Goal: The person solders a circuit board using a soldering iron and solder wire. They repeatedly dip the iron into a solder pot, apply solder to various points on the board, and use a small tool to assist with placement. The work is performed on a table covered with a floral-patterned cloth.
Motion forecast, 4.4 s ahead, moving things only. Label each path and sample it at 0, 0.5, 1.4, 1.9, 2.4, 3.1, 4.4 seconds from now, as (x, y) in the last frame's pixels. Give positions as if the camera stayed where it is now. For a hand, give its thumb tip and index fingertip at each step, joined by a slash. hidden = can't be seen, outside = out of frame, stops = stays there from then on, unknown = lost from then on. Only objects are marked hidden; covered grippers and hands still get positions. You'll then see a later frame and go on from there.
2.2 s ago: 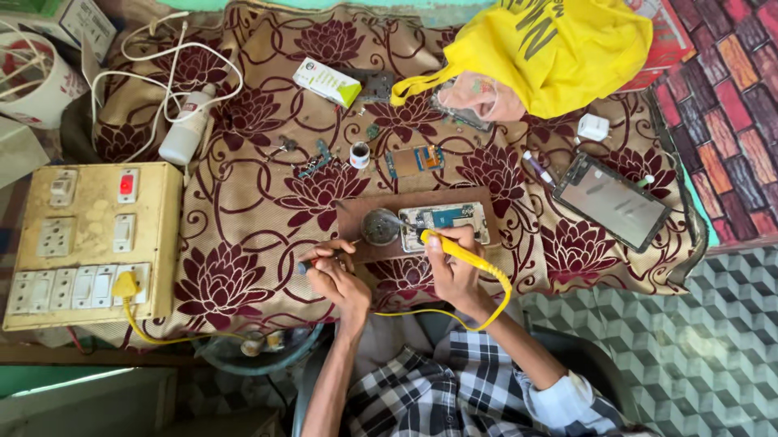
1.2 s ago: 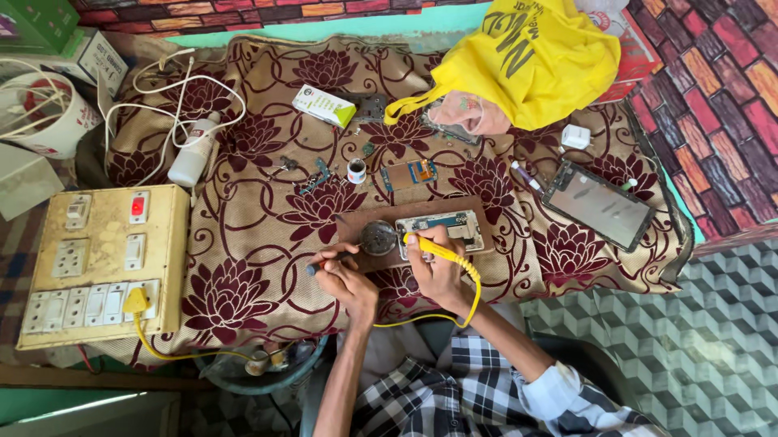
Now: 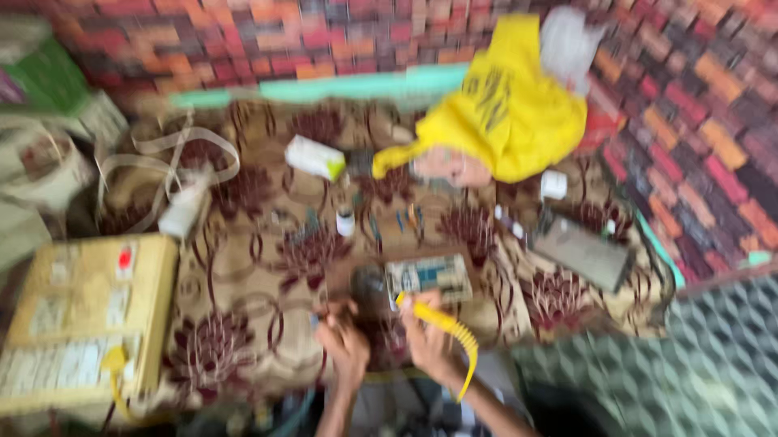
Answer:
yellow soldering iron: (424, 312) (537, 287) (510, 247) hidden hidden (568, 250) (540, 270)
small orange and black screwdriver: (326, 317) (307, 342) hidden hidden hidden (433, 376) (406, 292)
left hand: (336, 310)/(340, 306) (314, 340)/(324, 329) (475, 423)/(480, 419) unknown
right hand: (409, 307)/(413, 306) (523, 282)/(528, 274) (503, 241)/(510, 237) unknown

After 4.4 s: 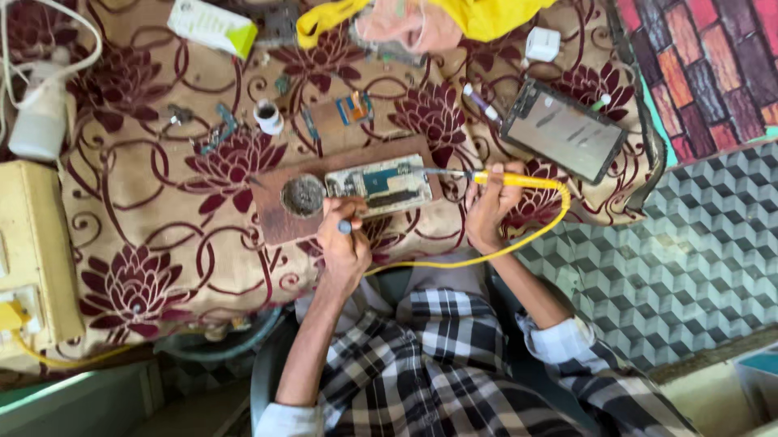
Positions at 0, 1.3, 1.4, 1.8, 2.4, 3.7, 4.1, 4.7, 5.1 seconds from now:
yellow soldering iron: (498, 178) (463, 148) (464, 152) (456, 151) (454, 152) (461, 166) (464, 159) (460, 158) (452, 162)
small orange and black screwdriver: (345, 218) (232, 243) stops
left hand: (350, 224)/(355, 217) (149, 299)/(139, 269) (102, 333)/(100, 288) (147, 345)/(130, 321) (180, 286)/(194, 260) (132, 336)/(162, 315) (157, 331)/(160, 311) (204, 318)/(213, 289) (345, 372)/(325, 379)
right hand: (497, 168)/(494, 177) (438, 148)/(449, 159) (433, 145)/(444, 158) (429, 150)/(439, 165) (426, 152)/(435, 164) (435, 161)/(444, 172) (438, 157)/(447, 167) (435, 156)/(443, 165) (426, 157)/(433, 166)

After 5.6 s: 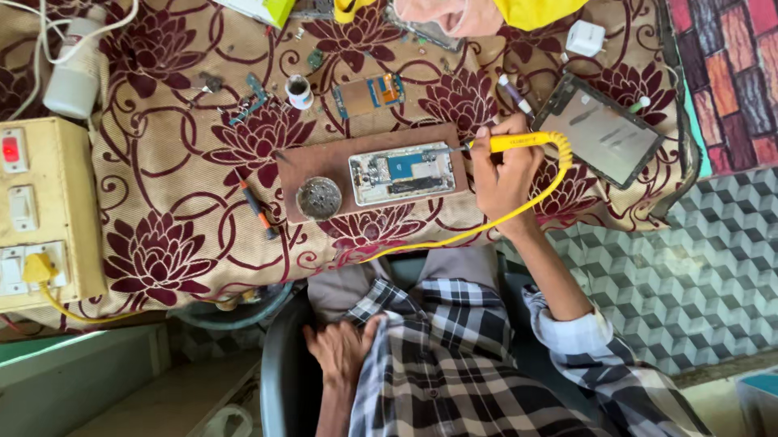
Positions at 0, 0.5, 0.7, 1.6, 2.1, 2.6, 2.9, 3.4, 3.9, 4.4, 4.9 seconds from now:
yellow soldering iron: (506, 142) (537, 157) (538, 160) (522, 165) stops
small orange and black screwdriver: (258, 209) (258, 209) (258, 209) (342, 179) (378, 191) (360, 182) (366, 185) (379, 205) stops
left hand: (378, 320)/(346, 338) (372, 244)/(310, 239) (309, 229)/(264, 228) (344, 175)/(333, 145) (381, 190)/(357, 156) (358, 175)/(327, 148) (369, 180)/(368, 144) (391, 186)/(383, 166) (383, 195)/(384, 168) (384, 193)/(375, 163) (380, 193)/(368, 161)
right hand: (480, 136)/(490, 149) (541, 143)/(534, 148) (540, 151)/(531, 151) (522, 155)/(516, 161) (524, 159)/(521, 169) (524, 158)/(519, 167) (519, 157)/(516, 168) (526, 154)/(520, 164) stops

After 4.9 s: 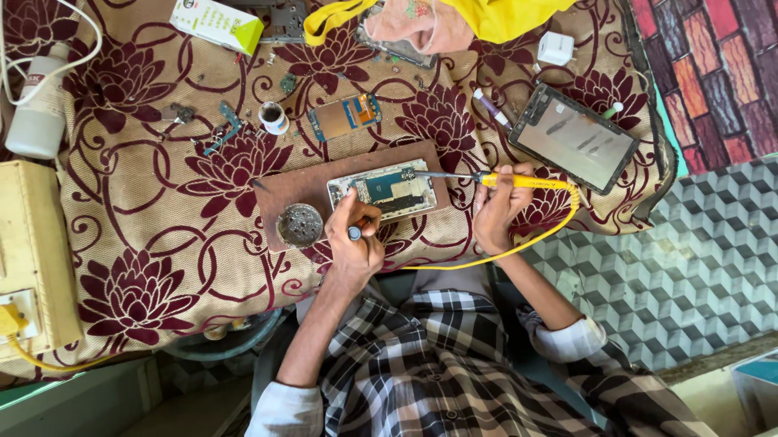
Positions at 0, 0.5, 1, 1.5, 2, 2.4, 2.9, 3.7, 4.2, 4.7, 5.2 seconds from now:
yellow soldering iron: (504, 181) (507, 181) (502, 180) (489, 136) (487, 129) (499, 143) (509, 179) (501, 181) (501, 182) (499, 179) (507, 177)
right hand: (506, 167)/(503, 177) (509, 166)/(508, 174) (500, 164)/(501, 177) (467, 131)/(481, 148) (458, 131)/(473, 146) (490, 137)/(486, 149) (515, 169)/(499, 175) (505, 167)/(496, 177) (505, 168)/(495, 177) (502, 167)/(494, 175) (510, 164)/(497, 174)

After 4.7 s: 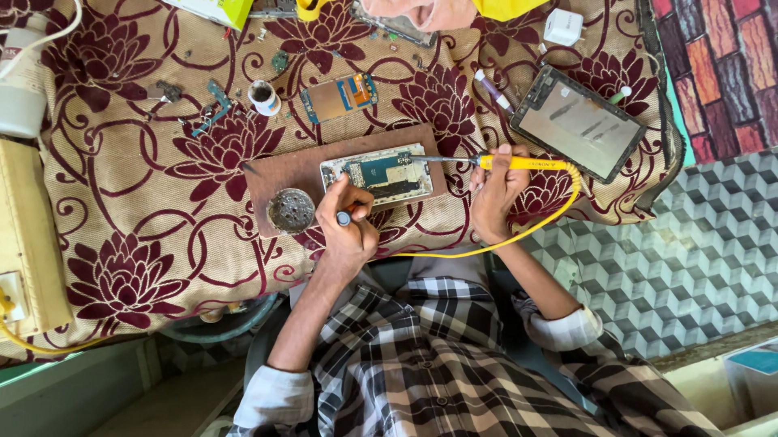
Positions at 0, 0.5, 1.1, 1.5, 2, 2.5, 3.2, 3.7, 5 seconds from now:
yellow soldering iron: (502, 161) (510, 159) (479, 187) (478, 184) (482, 181) (476, 182) (480, 183) (484, 182) (478, 182)
small orange and black screwdriver: (349, 215) (348, 213) (337, 204) (328, 201) (330, 195) stops
left hand: (355, 202)/(341, 173) (353, 197)/(337, 173) (344, 194)/(319, 168) (331, 192)/(307, 171) (337, 196)/(314, 165) (332, 188)/(304, 163) (333, 192)/(310, 161) stops
right hand: (505, 148)/(496, 157) (514, 146)/(500, 156) (478, 178)/(476, 179) (478, 176)/(475, 180) (481, 173)/(476, 178) (475, 173)/(473, 179) (479, 173)/(477, 176) (488, 171)/(481, 176) (480, 170)/(475, 174)

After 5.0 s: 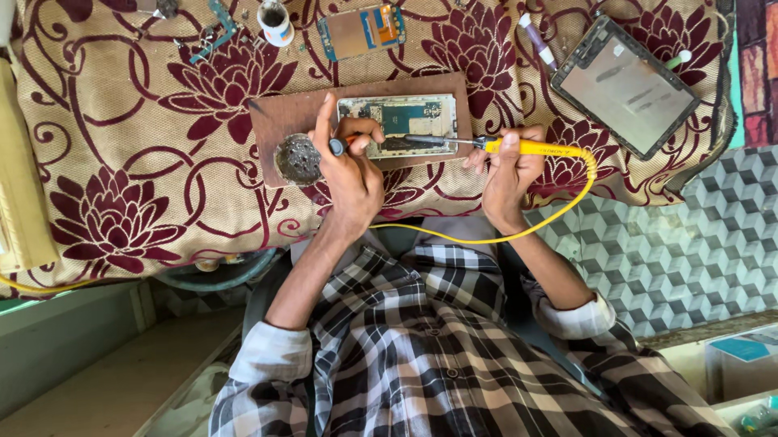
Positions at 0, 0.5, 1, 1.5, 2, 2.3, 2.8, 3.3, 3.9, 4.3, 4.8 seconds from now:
yellow soldering iron: (508, 147) (519, 142) (543, 123) (539, 123) (537, 125) (532, 121) (531, 119) (546, 118) stops
small orange and black screwdriver: (348, 142) (347, 142) (352, 145) (352, 146) (356, 148) (357, 144) (339, 154) (373, 159) (385, 162) (388, 166) (392, 167)
left hand: (353, 144)/(327, 98) (350, 141)/(325, 97) (354, 149)/(332, 100) (357, 151)/(336, 103) (359, 154)/(341, 104) (360, 149)/(345, 107) (344, 154)/(325, 120) (368, 168)/(373, 119) (379, 165)/(382, 114) (384, 166)/(388, 116) (384, 167)/(388, 117)
right hand: (513, 134)/(506, 138) (530, 125)/(517, 131) (554, 106)/(545, 119) (547, 109)/(542, 124) (541, 109)/(540, 122) (535, 106)/(534, 120) (535, 105)/(532, 119) (551, 103)/(541, 116) stops

